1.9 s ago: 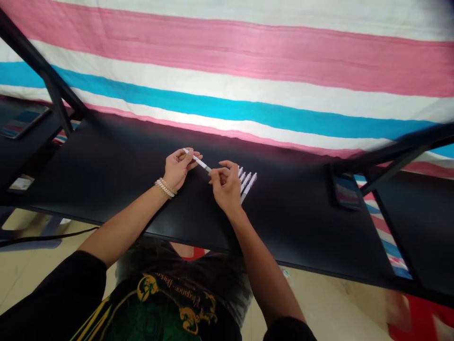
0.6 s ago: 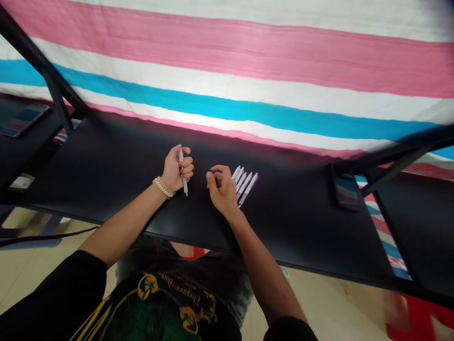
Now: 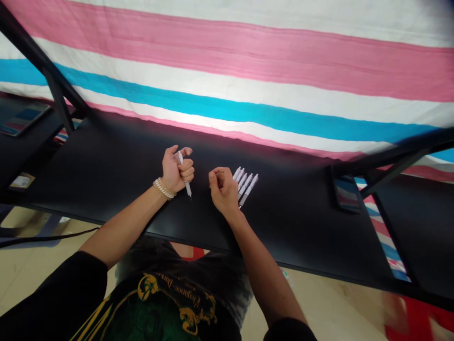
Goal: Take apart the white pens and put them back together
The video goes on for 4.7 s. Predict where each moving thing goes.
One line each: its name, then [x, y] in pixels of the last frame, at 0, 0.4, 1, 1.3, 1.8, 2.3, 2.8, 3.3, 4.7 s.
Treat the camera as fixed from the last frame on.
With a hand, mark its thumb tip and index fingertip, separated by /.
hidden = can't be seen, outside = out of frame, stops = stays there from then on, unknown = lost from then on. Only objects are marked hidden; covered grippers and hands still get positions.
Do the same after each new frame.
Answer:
white pen with grey grip: [184, 174] [186, 176] [186, 175] [187, 178] [187, 176] [191, 180] [196, 180] [195, 191] [178, 198]
white pen with grey grip: [236, 174] [236, 174] [236, 174] [236, 174] [236, 174] [236, 174] [230, 186] [200, 189] [186, 192]
white pen with grey grip: [239, 176] [239, 176] [239, 176] [239, 176] [239, 176] [239, 176] [236, 190] [203, 191] [190, 191]
white pen with grey grip: [241, 183] [241, 183] [241, 183] [241, 183] [241, 183] [241, 183] [236, 192] [206, 193] [194, 191]
white pen with grey grip: [245, 187] [245, 187] [245, 187] [245, 187] [245, 187] [245, 187] [239, 192] [209, 191] [201, 189]
white pen with grey grip: [249, 189] [249, 189] [249, 189] [249, 189] [249, 189] [249, 189] [247, 193] [215, 187] [209, 180]
left hand: [181, 147]/[187, 154] [185, 149]/[189, 154] [183, 149]/[188, 154] [186, 151]/[190, 156] [187, 150]/[191, 155] [190, 150]/[195, 157] [199, 151]/[203, 153] [209, 173]/[208, 161] [202, 164]/[201, 157]
right hand: [211, 173]/[212, 174] [211, 173]/[212, 175] [209, 174]/[210, 176] [211, 174]/[210, 177] [232, 172]/[231, 171] [271, 183]/[269, 185] [242, 182]/[249, 173] [208, 177]/[211, 172] [208, 182]/[208, 179]

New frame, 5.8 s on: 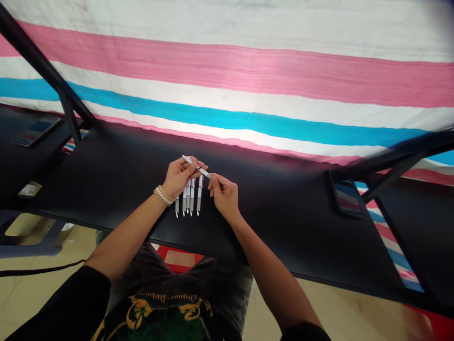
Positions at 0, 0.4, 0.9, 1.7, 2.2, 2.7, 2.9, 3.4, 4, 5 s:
white pen with grey grip: [199, 169] [198, 167] [203, 170] [204, 169] [197, 169] [185, 161] [183, 161] [209, 160] [210, 160] [199, 162]
left hand: [197, 163]/[196, 162] [195, 160]/[196, 158] [196, 160]/[198, 161] [195, 159]/[196, 161] [197, 160]/[197, 162] [187, 153]/[188, 157] [187, 153]/[188, 157] [196, 160]/[196, 163] stops
right hand: [212, 176]/[205, 176] [213, 175]/[209, 170] [215, 174]/[209, 177] [213, 175]/[210, 171] [211, 177]/[209, 173] [219, 175]/[212, 169] [221, 174]/[214, 167] [217, 179]/[208, 172] [213, 179]/[215, 171] [215, 178]/[211, 177]

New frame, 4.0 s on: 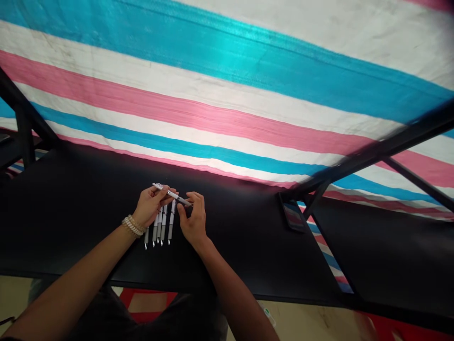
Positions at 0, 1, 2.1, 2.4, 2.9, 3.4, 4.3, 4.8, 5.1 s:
white pen with grey grip: [172, 195] [170, 193] [170, 195] [171, 195] [169, 197] [151, 201] [170, 200] [194, 190] [193, 190]
left hand: [169, 185]/[169, 188] [167, 183]/[167, 186] [169, 185]/[168, 188] [168, 185]/[168, 187] [167, 183]/[167, 185] [143, 175]/[143, 194] [155, 177]/[175, 192] [148, 174]/[162, 182] [152, 178]/[160, 185]
right hand: [184, 204]/[186, 195] [186, 203]/[182, 202] [181, 204]/[179, 199] [181, 204]/[180, 197] [177, 207]/[175, 205] [178, 205]/[177, 210] [174, 213]/[176, 197] [184, 206]/[185, 197] [174, 221]/[175, 222]

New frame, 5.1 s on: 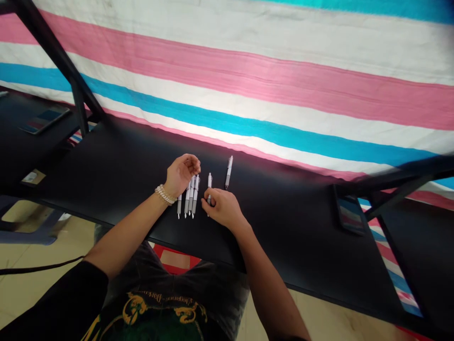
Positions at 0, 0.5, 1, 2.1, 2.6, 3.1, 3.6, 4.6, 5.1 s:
white pen with grey grip: [209, 191] [206, 176] [207, 172] [201, 164] [207, 170] [211, 176] [211, 175] [186, 178] [200, 178]
left hand: [187, 153]/[195, 161] [204, 164]/[205, 163] [200, 159]/[198, 161] [191, 155]/[190, 157] [197, 158]/[195, 160] [204, 163]/[201, 165] [201, 161]/[198, 163] [179, 152]/[184, 161] [186, 149]/[201, 164]
right hand: [205, 199]/[207, 200] [212, 185]/[213, 181] [216, 182]/[214, 178] [226, 180]/[220, 173] [222, 183]/[215, 177] [218, 184]/[221, 177] [219, 184]/[221, 179] [214, 184]/[215, 181] [195, 201]/[191, 197]

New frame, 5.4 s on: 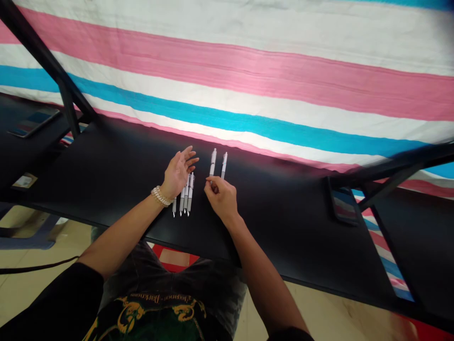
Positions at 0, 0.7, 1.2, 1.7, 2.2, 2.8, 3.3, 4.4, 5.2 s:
white pen with grey grip: [190, 193] [202, 183] [199, 170] [201, 171] [200, 170] [189, 161] [203, 172] [200, 172] [179, 180]
left hand: [178, 149]/[193, 148] [182, 152]/[186, 154] [191, 156]/[191, 155] [190, 157]/[190, 158] [190, 157]/[190, 158] [181, 151]/[179, 154] [194, 159]/[192, 160] [191, 157]/[190, 159] [176, 152]/[185, 156]
right hand: [208, 183]/[205, 181] [200, 196]/[199, 197] [209, 179]/[204, 183] [208, 180]/[208, 173] [209, 178]/[209, 171] [219, 178]/[212, 171] [213, 183]/[210, 170] [210, 180]/[212, 175] [206, 181]/[207, 177]

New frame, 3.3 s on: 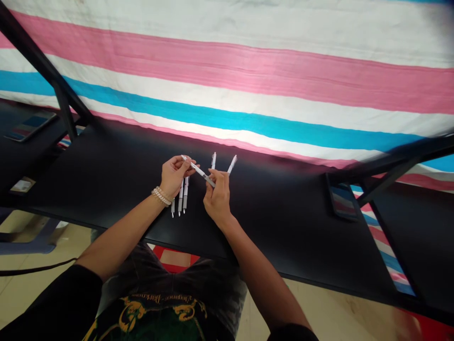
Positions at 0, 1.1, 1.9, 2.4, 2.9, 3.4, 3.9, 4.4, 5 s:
white pen with grey grip: [186, 193] [186, 193] [186, 193] [186, 193] [186, 193] [184, 190] [193, 176] [196, 169] [195, 168]
white pen with grey grip: [200, 171] [197, 171] [177, 180] [179, 182] [212, 171] [223, 168] stops
left hand: [191, 158]/[190, 159] [188, 156]/[188, 158] [173, 152]/[182, 155] [175, 157]/[183, 156] [183, 156]/[195, 153] [168, 150]/[178, 152] [188, 155]/[190, 153] [187, 154]/[189, 158] [186, 154]/[187, 157]
right hand: [211, 182]/[207, 169] [208, 179]/[210, 174] [204, 180]/[205, 176] [198, 186]/[201, 177] [206, 185]/[203, 183] [186, 203]/[185, 200] [199, 190]/[200, 187] [208, 179]/[205, 182] [205, 179]/[205, 175]

